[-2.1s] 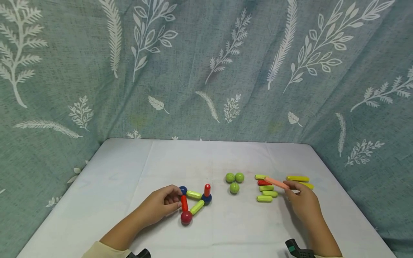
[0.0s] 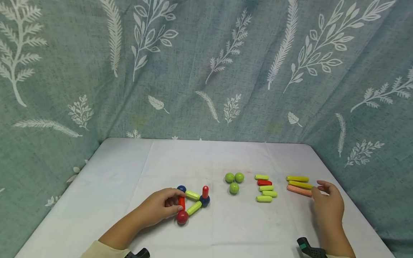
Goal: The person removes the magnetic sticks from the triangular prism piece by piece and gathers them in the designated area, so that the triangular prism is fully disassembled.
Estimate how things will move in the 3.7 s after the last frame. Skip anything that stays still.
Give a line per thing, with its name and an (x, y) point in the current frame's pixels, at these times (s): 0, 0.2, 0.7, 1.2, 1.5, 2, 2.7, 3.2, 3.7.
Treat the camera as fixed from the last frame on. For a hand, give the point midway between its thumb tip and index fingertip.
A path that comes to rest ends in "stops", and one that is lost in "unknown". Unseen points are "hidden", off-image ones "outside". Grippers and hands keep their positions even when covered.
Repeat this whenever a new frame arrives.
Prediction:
short red magnetic stick: (205, 192) (205, 192) (205, 192) (205, 192) (205, 192) (206, 192) (209, 188) (212, 191) (225, 194)
right hand: (307, 184) (284, 180) (234, 194) (204, 199) (197, 196) (196, 197) (199, 193) (205, 194) (219, 197)

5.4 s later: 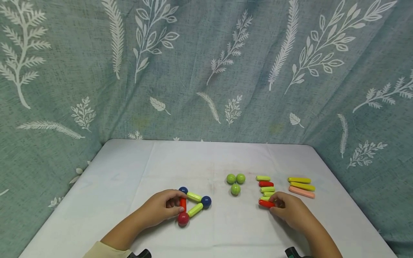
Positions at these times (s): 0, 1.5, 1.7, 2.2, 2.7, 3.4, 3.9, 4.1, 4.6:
right hand: (261, 207) (258, 201) (246, 203) (218, 212) (203, 206) (195, 208) stops

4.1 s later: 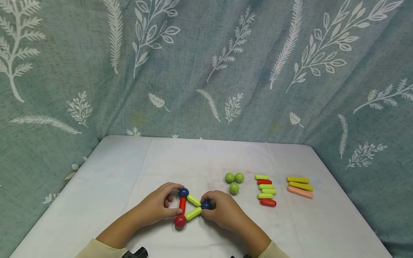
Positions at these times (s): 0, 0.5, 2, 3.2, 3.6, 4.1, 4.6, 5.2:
dark blue magnetic ball: (206, 206) (208, 205) (248, 186) (241, 189) stops
short lime magnetic stick: (194, 214) (194, 214) (194, 214) (195, 216) (195, 217) (195, 220) (194, 223) (198, 225)
red stick joining blue and red balls: (182, 206) (182, 206) (183, 207) (183, 210) (183, 212) stops
right hand: (192, 208) (194, 208) (235, 184) (231, 187) (230, 185) (201, 209) (189, 223) (190, 226)

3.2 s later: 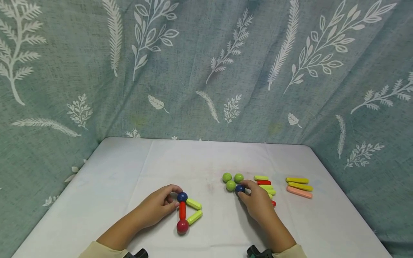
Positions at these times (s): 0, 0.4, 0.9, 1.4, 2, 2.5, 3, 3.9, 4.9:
short lime magnetic stick: (195, 217) (195, 218) (195, 221) (194, 224) (198, 225) (200, 227) (204, 225) (236, 212) (267, 206)
right hand: (231, 188) (230, 186) (200, 210) (189, 224) (190, 226) (190, 226) (195, 225) (227, 212) (257, 207)

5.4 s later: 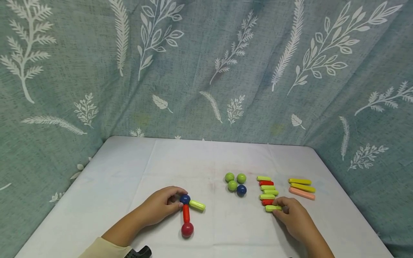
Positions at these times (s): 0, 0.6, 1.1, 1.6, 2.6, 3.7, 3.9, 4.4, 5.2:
short lime magnetic stick: (197, 206) (197, 206) (197, 206) (197, 206) (197, 205) (199, 207) (199, 206) (203, 206) (225, 210)
right hand: (265, 209) (265, 204) (230, 211) (206, 212) (191, 205) (191, 206) (191, 205) (197, 206) (218, 210)

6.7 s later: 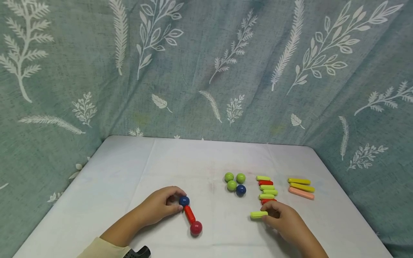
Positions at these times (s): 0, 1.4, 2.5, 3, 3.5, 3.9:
short lime magnetic stick: (259, 214) (272, 213) stops
right hand: (253, 215) (267, 213) (225, 214) (203, 204) (193, 211) (194, 211)

